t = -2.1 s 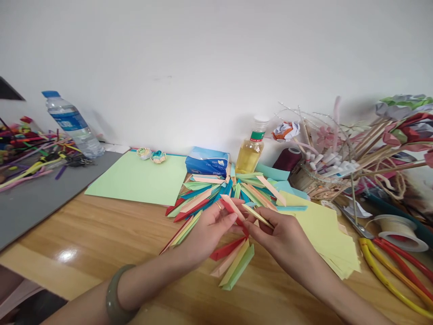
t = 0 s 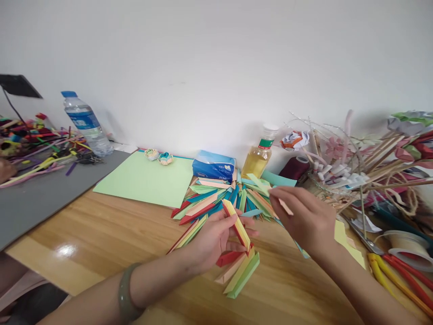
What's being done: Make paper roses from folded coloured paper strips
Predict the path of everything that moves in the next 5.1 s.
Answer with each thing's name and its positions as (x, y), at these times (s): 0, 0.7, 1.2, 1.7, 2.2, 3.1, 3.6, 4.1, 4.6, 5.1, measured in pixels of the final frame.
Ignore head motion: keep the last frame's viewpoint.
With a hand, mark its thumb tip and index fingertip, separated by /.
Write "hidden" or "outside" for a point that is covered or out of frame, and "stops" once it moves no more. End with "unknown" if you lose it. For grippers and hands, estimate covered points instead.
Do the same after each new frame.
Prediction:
stack of folded coloured paper strips: (237, 226) (240, 237) (241, 246) (240, 257) hidden hidden hidden hidden hidden hidden
left hand: (240, 213)/(242, 214) (243, 217)/(254, 221) (246, 220)/(256, 223) (248, 224)/(257, 229) (267, 275)/(264, 285) outside unknown
right hand: (274, 199)/(267, 196) (271, 264)/(253, 253) (287, 271)/(262, 258) (273, 276)/(255, 265) (278, 275)/(261, 241) unknown

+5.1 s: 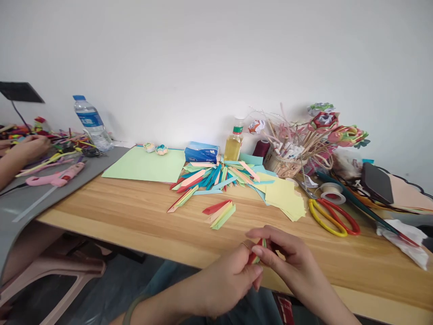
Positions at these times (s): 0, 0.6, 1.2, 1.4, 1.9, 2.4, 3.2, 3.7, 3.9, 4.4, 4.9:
stack of folded coloured paper strips: (258, 253) (247, 248) (262, 225) (271, 225) stops
stack of folded coloured paper strips: (221, 214) (221, 214) (221, 214) (222, 213) (219, 212) (220, 211) (230, 225) (238, 240) stops
left hand: (261, 260)/(260, 273) (246, 248)/(249, 261) (210, 204)/(215, 205) (215, 203)/(217, 204) (215, 206)/(217, 212) (225, 211)/(220, 213) (239, 226)/(245, 219) (250, 238)/(255, 231) (250, 238)/(254, 226) (253, 239)/(254, 230) (250, 243)/(253, 234)
right hand: (253, 243)/(247, 238) (255, 247)/(241, 243) (272, 225)/(267, 221) (258, 222)/(250, 218) (228, 211)/(226, 212) (229, 208)/(230, 214) (221, 279)/(233, 210) (229, 286)/(235, 209) (231, 273)/(239, 207) (229, 273)/(238, 209) (233, 280)/(241, 214)

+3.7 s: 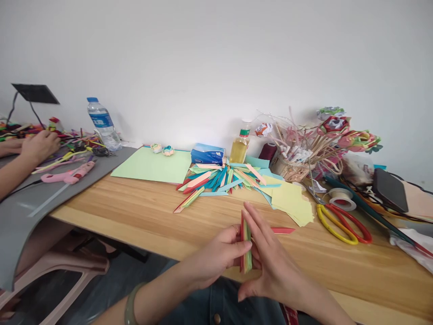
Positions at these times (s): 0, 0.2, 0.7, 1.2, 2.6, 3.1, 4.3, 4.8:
stack of folded coloured paper strips: (246, 244) (247, 243) (247, 243) (246, 246) (257, 254) (260, 282) (278, 215) (278, 215)
stack of folded coloured paper strips: (189, 200) (189, 200) (189, 200) (189, 200) (189, 200) (189, 200) (193, 198) (236, 217)
left hand: (259, 242)/(263, 235) (259, 241)/(261, 229) (262, 243)/(262, 234) (259, 247)/(261, 238) (269, 273)/(268, 266) (256, 289)/(257, 310) (183, 200)/(186, 200) (221, 222)/(226, 228)
right hand: (236, 290)/(243, 212) (237, 276)/(247, 210) (235, 277)/(246, 212) (240, 284)/(250, 217) (262, 241)/(265, 246) (267, 285)/(262, 294) (279, 204)/(275, 201) (239, 213)/(239, 200)

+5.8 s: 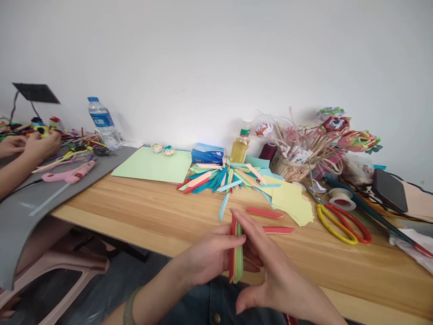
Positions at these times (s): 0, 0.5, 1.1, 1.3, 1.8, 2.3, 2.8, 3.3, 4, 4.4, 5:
stack of folded coloured paper strips: (236, 249) (236, 246) (243, 233) (246, 239) (245, 245) (244, 248) (240, 253) (223, 223) (235, 230) (234, 231) (258, 249)
left hand: (252, 238)/(258, 236) (252, 232)/(249, 232) (255, 252)/(249, 241) (257, 262)/(259, 246) (258, 269)/(254, 254) (261, 280)/(266, 261) (256, 241)/(265, 262) (227, 208)/(230, 215) (237, 218)/(248, 232) (238, 217)/(249, 228) (263, 258)/(257, 280)
right hand: (233, 306)/(238, 216) (229, 287)/(238, 210) (259, 262)/(251, 211) (253, 234)/(248, 225) (257, 240)/(253, 240) (253, 237)/(246, 227) (255, 224)/(248, 224) (251, 263)/(262, 234) (242, 250)/(262, 219) (257, 261)/(270, 224) (261, 249)/(249, 215)

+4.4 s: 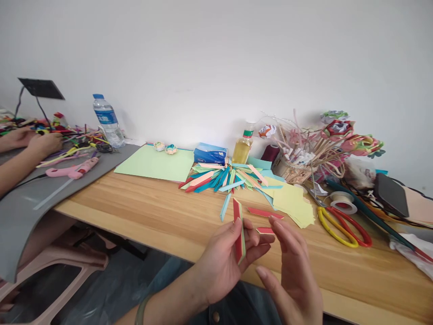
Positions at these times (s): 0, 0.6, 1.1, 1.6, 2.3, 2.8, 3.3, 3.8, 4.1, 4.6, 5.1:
stack of folded coloured paper strips: (266, 231) (266, 231) (266, 231) (266, 231) (266, 231) (266, 231) (286, 233) hidden hidden hidden hidden
stack of folded coloured paper strips: (239, 230) (261, 247) (248, 275) (255, 252) (257, 253) (267, 245) (273, 238) (274, 232) (274, 232) (263, 226) (256, 227)
left hand: (242, 217)/(252, 228) (267, 258)/(260, 279) (254, 283)/(252, 301) (249, 250)/(253, 253) (256, 249)/(259, 253) (264, 227)/(270, 233) (276, 232)/(275, 237) (271, 231)/(268, 234) (271, 231)/(269, 233) (257, 216)/(264, 219) (256, 230)/(255, 226)
right hand: (260, 261)/(273, 225) (264, 249)/(253, 215) (252, 268)/(243, 268) (270, 253)/(265, 258) (268, 252)/(265, 259) (282, 247)/(279, 251) (284, 236)/(278, 234) (283, 232)/(276, 234) (282, 234)/(273, 235) (275, 228)/(271, 226) (263, 226)/(259, 226)

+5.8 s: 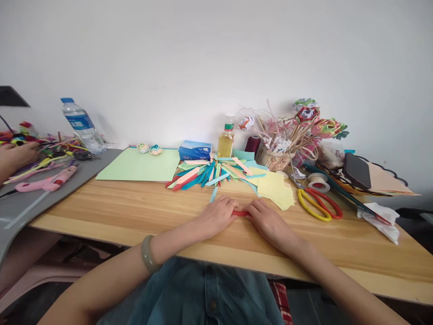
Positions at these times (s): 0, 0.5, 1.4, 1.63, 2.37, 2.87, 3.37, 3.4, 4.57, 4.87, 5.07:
stack of folded coloured paper strips: (240, 213) (240, 175) (234, 161) (233, 163) (233, 161) (237, 162) (241, 160) (242, 160) (245, 162) (245, 163) (239, 167)
left hand: (236, 215)/(238, 211) (242, 179)/(242, 165) (241, 148)/(241, 159) (241, 150)/(239, 162) (239, 152)/(240, 165) (243, 155)/(247, 165) (245, 162)/(245, 169) (245, 163)/(245, 169) (250, 163)/(242, 175) (250, 160)/(247, 176) (246, 155)/(249, 174)
right hand: (248, 213)/(243, 217) (245, 185)/(243, 194) (231, 183)/(234, 142) (229, 187)/(232, 146) (234, 172)/(237, 144) (241, 158)/(236, 146) (243, 154)/(240, 150) (242, 155)/(239, 151) (249, 168)/(239, 158) (247, 163)/(247, 162) (248, 160)/(249, 163)

